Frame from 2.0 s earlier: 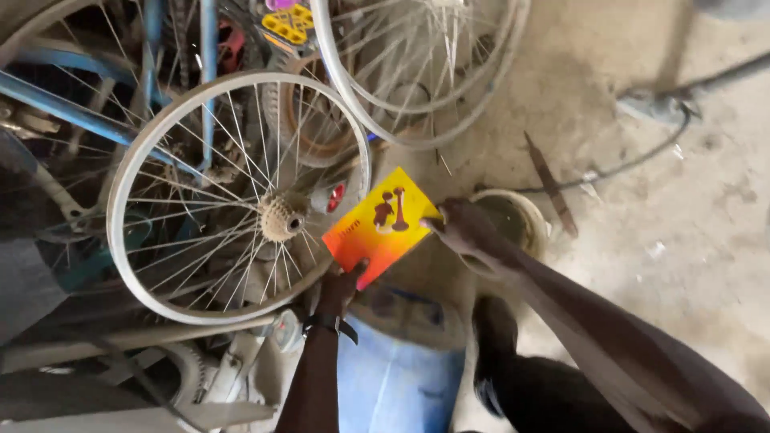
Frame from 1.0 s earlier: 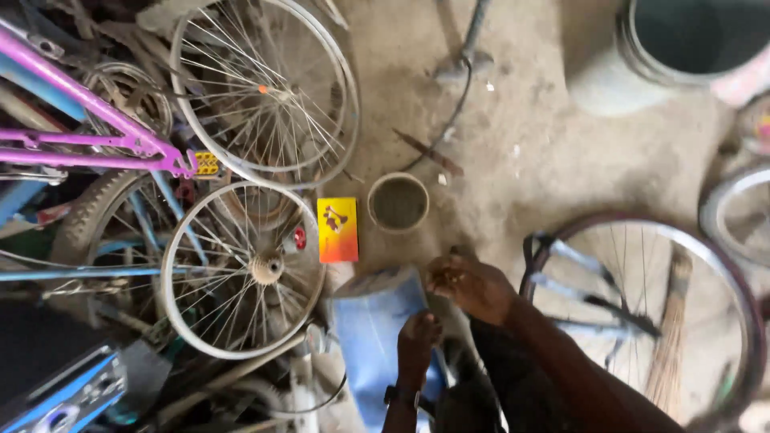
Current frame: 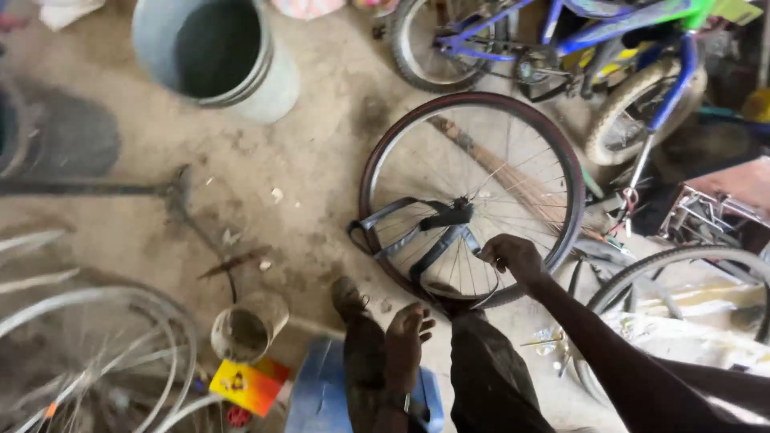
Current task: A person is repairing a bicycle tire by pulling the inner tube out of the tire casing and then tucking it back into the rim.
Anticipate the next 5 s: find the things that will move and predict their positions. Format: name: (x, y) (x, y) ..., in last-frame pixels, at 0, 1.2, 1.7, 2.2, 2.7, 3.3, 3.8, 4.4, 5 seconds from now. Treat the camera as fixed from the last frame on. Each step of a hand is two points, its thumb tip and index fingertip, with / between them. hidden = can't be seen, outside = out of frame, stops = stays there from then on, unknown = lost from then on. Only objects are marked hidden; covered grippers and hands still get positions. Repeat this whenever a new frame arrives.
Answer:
black inner tube with brass valve: (431, 235) (431, 235) (431, 235) (449, 231) (439, 219) (441, 200) (496, 169) (464, 186) (457, 215)
left hand: (419, 313)/(424, 306) (421, 280)/(412, 259) (449, 338)/(450, 321) (412, 270)/(405, 262) (409, 274)/(406, 256) (428, 274)/(425, 255) (456, 255)/(471, 244) (467, 279)/(465, 268) (515, 310)/(511, 295)
right hand: (498, 250)/(485, 255) (440, 264)/(438, 254) (396, 305)/(389, 305) (379, 306)/(380, 299) (448, 235)/(476, 231) (451, 233)/(458, 227) (564, 318)/(553, 304) (576, 318)/(586, 305) (506, 329)/(503, 306)

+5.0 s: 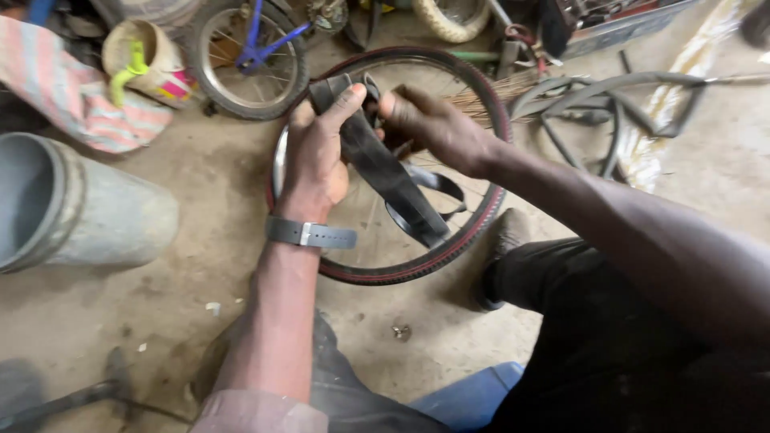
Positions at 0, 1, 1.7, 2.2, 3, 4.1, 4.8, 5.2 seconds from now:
black inner tube with brass valve: (383, 168) (357, 155) (260, 90) (387, 166) (396, 185) (425, 266) (429, 250) (407, 264)
left hand: (369, 83)/(364, 85) (114, 151)/(112, 150) (0, 84)/outside (312, 242)/(300, 243) (367, 230)/(369, 222) (390, 240)/(382, 231) (393, 241)/(379, 239) (388, 249)/(366, 244)
right hand: (377, 113)/(378, 113) (533, 5)/(559, 5) (502, 7)/(513, 10) (463, 109)/(462, 100) (452, 206)/(452, 200) (475, 217)/(463, 216) (476, 206)/(470, 193) (473, 240)/(462, 210)

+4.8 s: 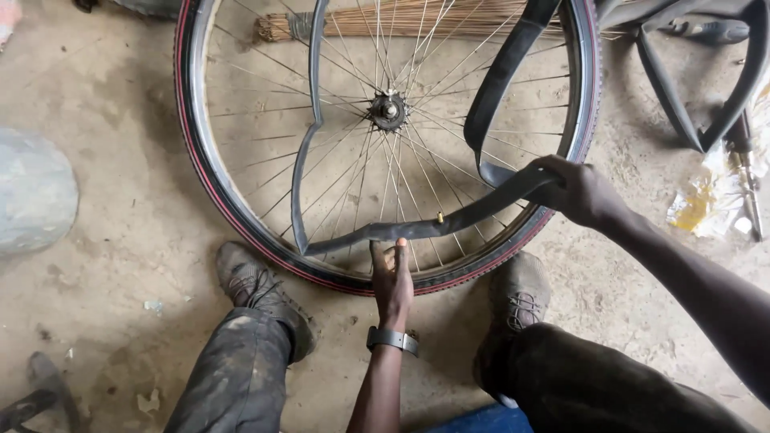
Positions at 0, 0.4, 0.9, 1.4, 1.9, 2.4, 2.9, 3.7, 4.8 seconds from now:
black inner tube with brass valve: (443, 225) (422, 241) (412, 224) (418, 161) (405, 214) (404, 205) (396, 162) (453, 237) (437, 251)
bicycle wheel with red-striped tire: (387, 111) (396, 100) (393, 95) (388, 99) (393, 108) (392, 105) (392, 105) (392, 105) (401, 104)
left hand: (403, 241)/(380, 231) (394, 248)/(361, 237) (424, 262)/(386, 236) (401, 274)/(382, 252) (367, 248)/(351, 236) (371, 242)/(372, 241) (364, 274)/(376, 264) (417, 261)/(413, 262) (430, 300)/(428, 278)
right hand: (538, 190)/(527, 167) (516, 231)/(504, 186) (493, 225)/(495, 213) (483, 219)/(460, 188) (453, 279)/(417, 262) (514, 239)/(534, 180) (601, 3)/outside (560, 140)/(562, 121) (477, 261)/(455, 258)

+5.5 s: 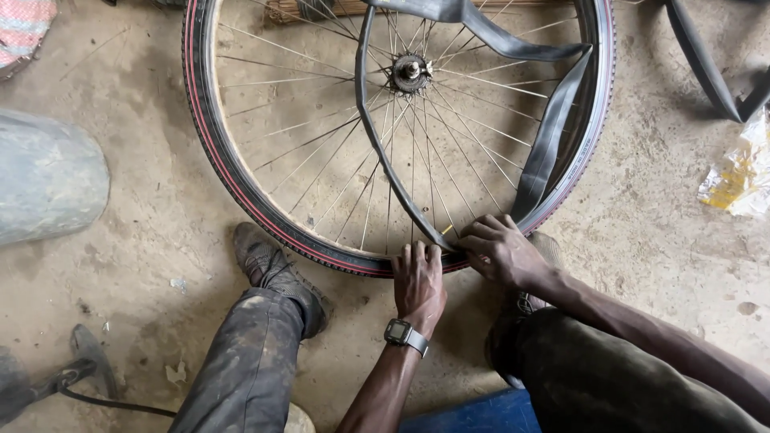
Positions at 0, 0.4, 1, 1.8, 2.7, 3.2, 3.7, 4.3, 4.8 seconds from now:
black inner tube with brass valve: (440, 238) (443, 243) (440, 230) (397, 137) (422, 142) (419, 145) (420, 175) (423, 251) (422, 244)
left hand: (428, 276)/(435, 258) (419, 202)/(385, 195) (375, 257)/(357, 248) (360, 235)/(348, 228) (272, 205)/(291, 176) (303, 221)/(319, 215) (324, 206)/(330, 204) (379, 227)/(353, 218) (373, 225)/(351, 213)
right hand: (465, 256)/(463, 253) (466, 256)/(466, 255) (490, 196)/(488, 190) (448, 53)/(438, 10) outside (544, 84)/(578, 40) (484, 238)/(487, 232) (483, 259)/(484, 233) (475, 259)/(475, 239)

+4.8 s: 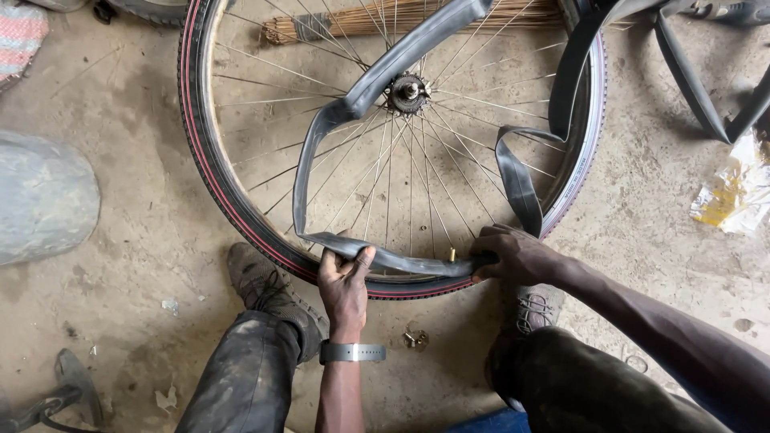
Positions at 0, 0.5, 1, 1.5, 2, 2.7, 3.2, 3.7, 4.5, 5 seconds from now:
black inner tube with brass valve: (421, 266) (429, 254) (431, 258) (433, 260) (432, 260) (427, 263) (428, 252) (409, 252) (402, 255) (384, 259)
left hand: (371, 248)/(349, 235) (429, 253)/(411, 243) (429, 256)/(413, 253) (435, 255)/(416, 252) (455, 261)/(440, 255) (444, 259)/(441, 263) (415, 294)/(425, 269) (410, 294)/(428, 250) (409, 292)/(430, 265) (423, 298)/(431, 282)
right hand: (473, 280)/(473, 260) (482, 263)/(483, 258) (474, 272)/(471, 257) (462, 270)/(463, 261) (460, 268)/(462, 265) (453, 261)/(459, 259) (458, 253)/(459, 247) (453, 266)/(452, 256) (457, 269)/(457, 268) (451, 273)/(452, 271)

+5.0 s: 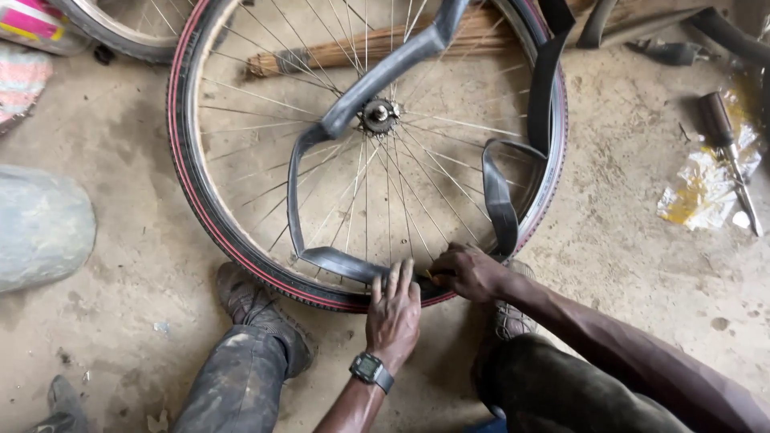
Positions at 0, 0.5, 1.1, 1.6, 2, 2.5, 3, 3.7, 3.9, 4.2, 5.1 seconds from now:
black inner tube with brass valve: (367, 271) (350, 278) (347, 279) (345, 277) (343, 276) (352, 276) (366, 274) (365, 288) (361, 282) (359, 284) (380, 285)
bicycle wheel with red-striped tire: (375, 118) (376, 116) (375, 116) (374, 117) (373, 116) (375, 109) (383, 106) (394, 122) (397, 118) stops
left hand: (406, 307)/(412, 290) (407, 300)/(413, 290) (408, 301)/(415, 296) (412, 308)/(413, 289) (427, 262)/(423, 247) (437, 241)/(443, 250) (446, 244)/(450, 244) (447, 253)/(447, 249) (439, 247)/(426, 240) (442, 260)/(430, 265) (456, 226)/(474, 243)
right hand: (431, 281)/(433, 279) (433, 273)/(442, 273) (436, 306)/(446, 271) (445, 307)/(446, 287) (446, 301)/(448, 283) (459, 286)/(459, 282) (476, 285)/(476, 284) (484, 297)/(482, 279) (484, 303)/(479, 283) (482, 304)/(481, 285) (490, 291)/(490, 283)

